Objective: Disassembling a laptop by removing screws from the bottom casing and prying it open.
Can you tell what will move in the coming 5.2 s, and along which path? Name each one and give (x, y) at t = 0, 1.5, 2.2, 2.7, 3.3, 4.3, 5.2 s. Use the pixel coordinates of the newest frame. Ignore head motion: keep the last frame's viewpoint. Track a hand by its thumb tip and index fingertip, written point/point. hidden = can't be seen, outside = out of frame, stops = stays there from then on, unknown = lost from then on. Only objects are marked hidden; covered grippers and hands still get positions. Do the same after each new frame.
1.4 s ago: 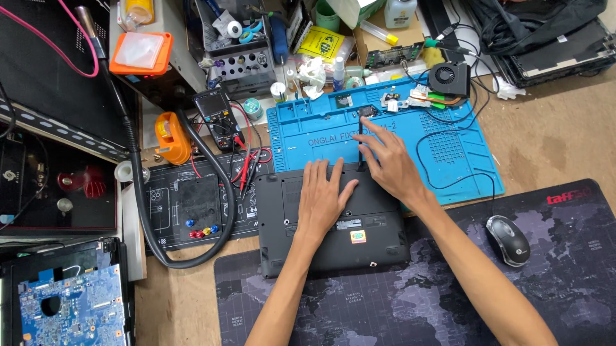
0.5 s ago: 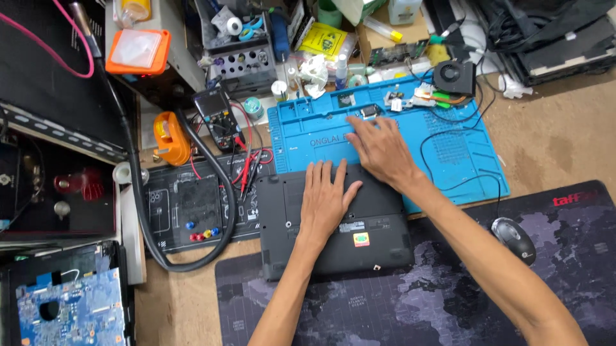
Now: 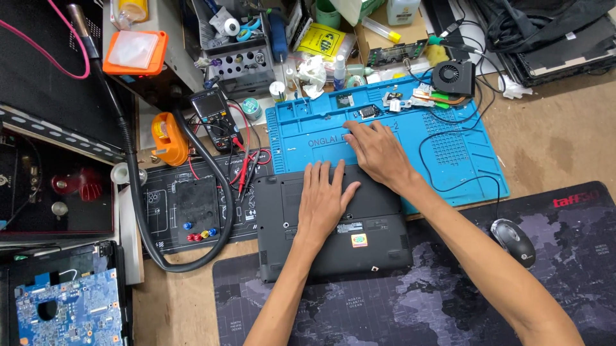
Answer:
black precision screwdriver: (357, 146) (364, 140) (443, 181) (436, 184) (446, 186) (348, 160) (321, 158)
left hand: (359, 184)/(342, 163) (358, 185)/(351, 170) (370, 186)/(352, 172) (368, 185)/(352, 172) (364, 186)/(352, 171) (302, 195)/(297, 180) (297, 195)/(283, 180)
right hand: (348, 137)/(345, 128) (372, 152)/(359, 147) (421, 184)/(423, 182) (408, 188)/(404, 187) (424, 190)/(424, 190) (338, 166)/(333, 172) (312, 167)/(302, 175)

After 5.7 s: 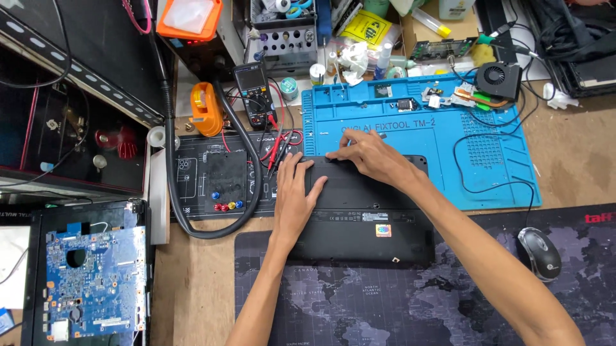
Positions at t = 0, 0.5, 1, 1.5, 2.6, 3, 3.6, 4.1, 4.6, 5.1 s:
black precision screwdriver: (356, 146) (349, 149) (317, 140) (310, 132) (301, 140) (299, 142) (322, 135) (378, 121) (330, 117) (276, 38)
left hand: (325, 177)/(312, 164) (325, 178)/(311, 165) (305, 172)/(305, 164) (308, 176)/(308, 166) (297, 178)/(303, 177) (294, 179)/(300, 180) (311, 176)/(308, 166) (312, 175)/(316, 162) (293, 152)/(305, 154) (285, 149)/(298, 150)
right hand: (346, 154)/(333, 160) (336, 155)/(324, 160) (322, 142)/(310, 157) (307, 141)/(299, 134) (296, 153)/(300, 157) (294, 160)/(304, 161) (317, 127)/(321, 109) (374, 122)/(365, 117) (334, 107)/(338, 86) (278, 44)/(279, 46)

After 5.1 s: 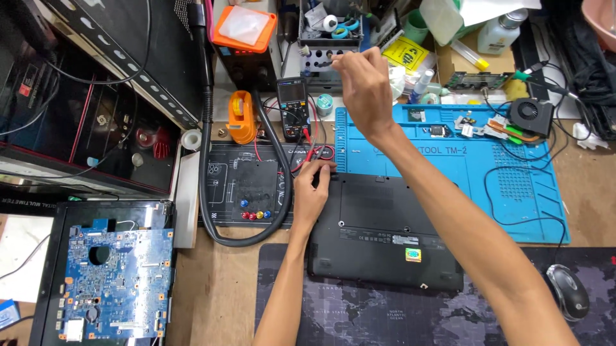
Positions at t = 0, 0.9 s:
right hand: (335, 64)/(336, 66) (339, 100)/(327, 103)

